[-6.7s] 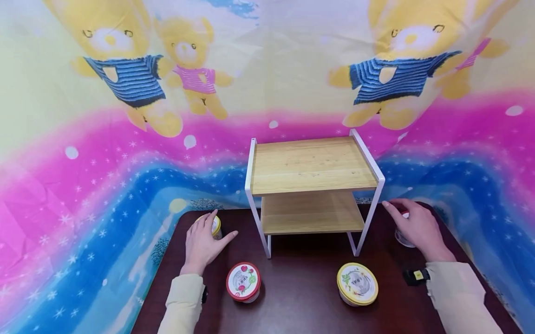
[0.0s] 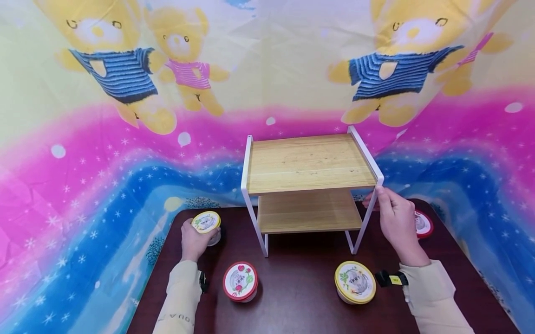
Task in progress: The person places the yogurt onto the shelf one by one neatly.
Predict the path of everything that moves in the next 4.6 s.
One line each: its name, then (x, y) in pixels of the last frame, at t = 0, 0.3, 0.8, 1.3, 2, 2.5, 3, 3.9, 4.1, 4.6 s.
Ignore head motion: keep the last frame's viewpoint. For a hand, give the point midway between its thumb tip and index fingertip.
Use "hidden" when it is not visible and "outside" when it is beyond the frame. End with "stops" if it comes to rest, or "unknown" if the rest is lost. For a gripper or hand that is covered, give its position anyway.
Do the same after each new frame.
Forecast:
yogurt cup with yellow lid: (207, 226) (208, 224) (209, 222) (209, 221) (210, 221) (211, 217) (210, 214) (205, 209) stops
left hand: (206, 224) (207, 221) (208, 220) (210, 218) (210, 219) (211, 216) (211, 213) (205, 206) stops

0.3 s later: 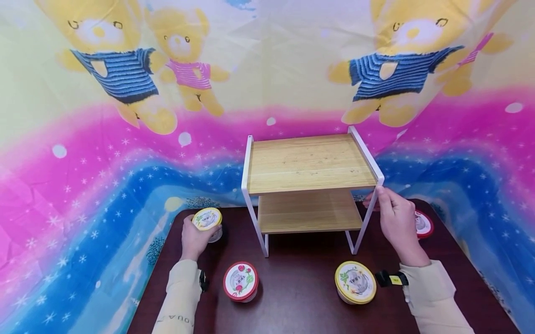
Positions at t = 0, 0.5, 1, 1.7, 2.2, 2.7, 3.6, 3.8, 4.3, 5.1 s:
yogurt cup with yellow lid: (208, 224) (209, 222) (209, 221) (211, 221) (211, 217) (210, 214) (205, 209) stops
left hand: (208, 221) (209, 220) (210, 218) (210, 219) (211, 216) (211, 213) (206, 206) stops

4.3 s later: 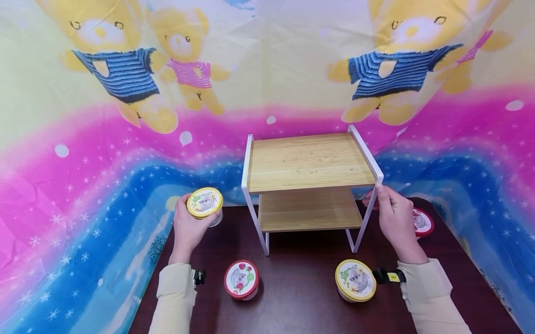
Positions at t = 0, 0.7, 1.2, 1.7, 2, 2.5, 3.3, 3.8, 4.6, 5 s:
yogurt cup with yellow lid: (206, 206) (207, 207) (208, 209) (209, 209) (210, 209) (212, 211) (213, 211) (215, 212) (223, 216) (227, 218)
left hand: (206, 203) (207, 205) (209, 206) (209, 206) (210, 207) (212, 210) (212, 211) (218, 211) (226, 215) (230, 217)

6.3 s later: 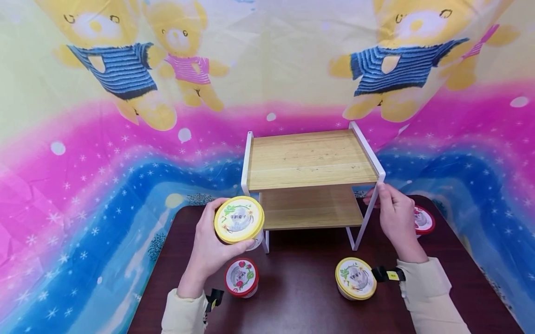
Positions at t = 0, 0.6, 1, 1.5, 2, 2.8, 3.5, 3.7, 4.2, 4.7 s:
yogurt cup with yellow lid: (240, 221) (250, 223) (257, 223) (270, 223) (278, 221) (284, 217) (283, 213) (284, 210) (282, 203) (278, 196)
left hand: (243, 220) (254, 222) (262, 222) (274, 223) (282, 221) (288, 218) (287, 213) (288, 211) (287, 205) (282, 196)

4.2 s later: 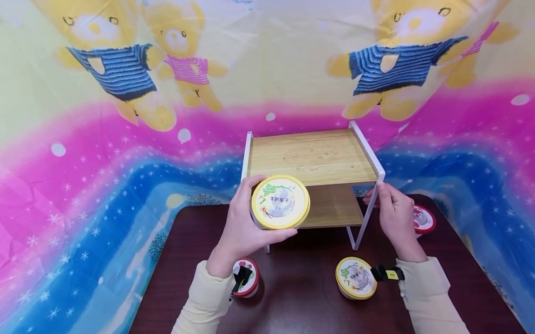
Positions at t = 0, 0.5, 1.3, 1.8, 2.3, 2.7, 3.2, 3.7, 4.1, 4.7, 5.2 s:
yogurt cup with yellow lid: (281, 203) (276, 196) (268, 180) (265, 171) (262, 164) (261, 158) (263, 154) (266, 153) stops
left hand: (285, 205) (280, 196) (272, 178) (267, 168) (265, 160) (264, 153) (265, 148) (269, 147) (270, 145) stops

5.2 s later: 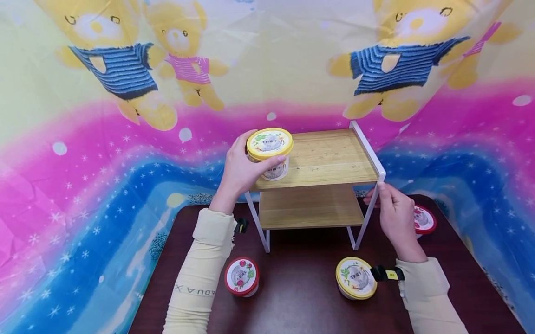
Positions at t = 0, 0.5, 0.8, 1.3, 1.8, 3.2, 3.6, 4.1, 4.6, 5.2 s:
left hand: (272, 142) (271, 144) (269, 144) (266, 144) (259, 146) (242, 170) (238, 178) (234, 187) (231, 193) (227, 203)

